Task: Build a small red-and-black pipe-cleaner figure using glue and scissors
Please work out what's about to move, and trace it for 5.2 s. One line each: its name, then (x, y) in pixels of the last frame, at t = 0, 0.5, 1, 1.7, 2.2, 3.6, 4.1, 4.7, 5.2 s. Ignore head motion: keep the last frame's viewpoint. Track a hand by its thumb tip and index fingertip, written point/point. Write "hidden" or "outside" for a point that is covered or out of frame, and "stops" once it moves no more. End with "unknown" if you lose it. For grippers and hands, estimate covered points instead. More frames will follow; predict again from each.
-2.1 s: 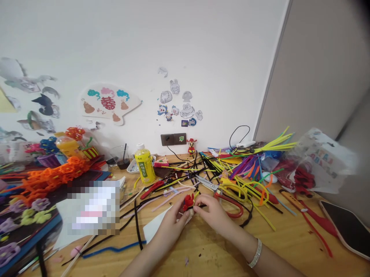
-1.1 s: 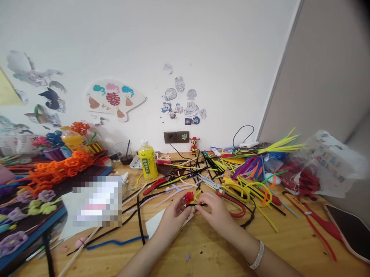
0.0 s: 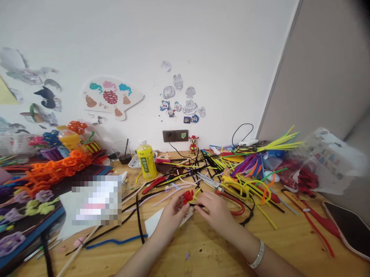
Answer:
small red pipe-cleaner figure: (188, 199) (189, 199) (190, 199) (193, 200) (194, 203) (194, 200) (187, 194) (176, 195) (176, 195)
short black pipe cleaner: (196, 205) (198, 202) (198, 202) (199, 202) (201, 205) (202, 205) (201, 201) (192, 204) (180, 194)
left hand: (192, 203)/(190, 192) (192, 202)/(191, 191) (190, 202)/(191, 190) (190, 205)/(192, 193) (188, 209)/(193, 195) (192, 205)/(193, 193) (188, 199)/(187, 188) (192, 208)/(195, 208) (182, 198)/(183, 204)
right hand: (197, 205)/(197, 209) (197, 202)/(197, 206) (197, 201)/(198, 205) (199, 203)/(199, 204) (201, 208)/(201, 208) (201, 203)/(202, 207) (203, 199)/(199, 201) (197, 203)/(194, 206) (215, 187)/(215, 185)

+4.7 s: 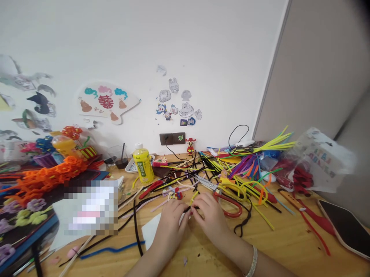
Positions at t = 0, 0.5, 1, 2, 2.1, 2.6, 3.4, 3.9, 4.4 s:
short black pipe cleaner: (190, 208) (177, 198) (167, 190) (166, 187) (166, 187) (168, 188) (169, 194) (187, 211) (193, 200)
red-handled scissors: (219, 192) (215, 188) (211, 186) (189, 206) (188, 206) (190, 208) (212, 186) (216, 188) (216, 188)
left hand: (190, 212)/(192, 211) (179, 202)/(181, 208) (168, 191)/(172, 202) (169, 199)/(174, 201) (169, 199)/(174, 203) (173, 198)/(177, 203) (171, 194)/(176, 196) (184, 215)/(188, 216) (175, 203)/(180, 194)
right hand: (195, 207)/(191, 209) (213, 190)/(213, 187) (215, 190)/(214, 178) (195, 222)/(192, 197) (195, 222)/(192, 197) (193, 219)/(193, 201) (218, 189)/(215, 180) (190, 214)/(188, 217) (198, 200)/(197, 205)

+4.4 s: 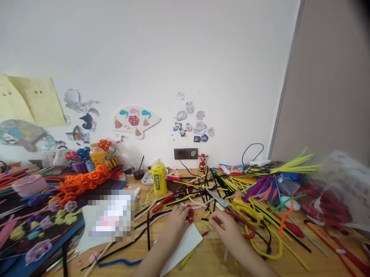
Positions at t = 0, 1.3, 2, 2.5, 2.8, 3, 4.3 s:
small red pipe-cleaner figure: (188, 214) (206, 213) (211, 210) (212, 212) (210, 212) (209, 212) (207, 211)
left hand: (187, 220)/(193, 211) (201, 221)/(202, 212) (201, 222)/(200, 211) stops
right hand: (211, 220)/(210, 225) (209, 221)/(209, 228) (211, 225)/(211, 216) (209, 225)/(205, 216) (208, 224)/(205, 215) (207, 226)/(203, 217) (208, 223)/(204, 218)

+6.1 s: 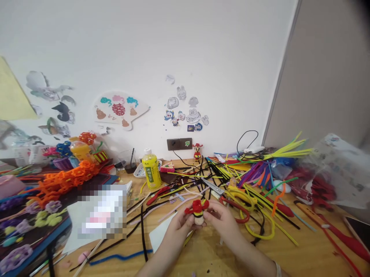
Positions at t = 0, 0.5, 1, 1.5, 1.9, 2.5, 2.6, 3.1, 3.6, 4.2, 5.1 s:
right hand: (203, 213)/(199, 211) (203, 211)/(201, 208) (201, 213)/(202, 214) (202, 213)/(203, 216) (203, 213)/(204, 215) (206, 214)/(205, 218) (206, 214)/(205, 218) (204, 215)/(204, 220) (204, 214)/(205, 217) stops

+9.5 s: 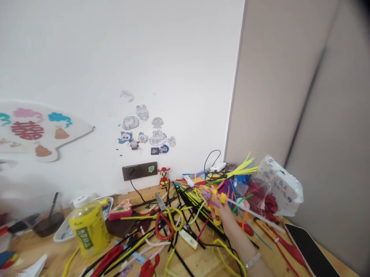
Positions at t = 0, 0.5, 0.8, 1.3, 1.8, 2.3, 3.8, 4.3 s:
yellow hot glue gun: (216, 198) (217, 198) (215, 202) (195, 254) (195, 255) (191, 261) outside outside
right hand: (213, 195)/(208, 200) (211, 196)/(208, 199) (207, 202)/(204, 208) (182, 271)/(181, 257) (189, 261)/(187, 263) (184, 268)/(185, 269) outside outside

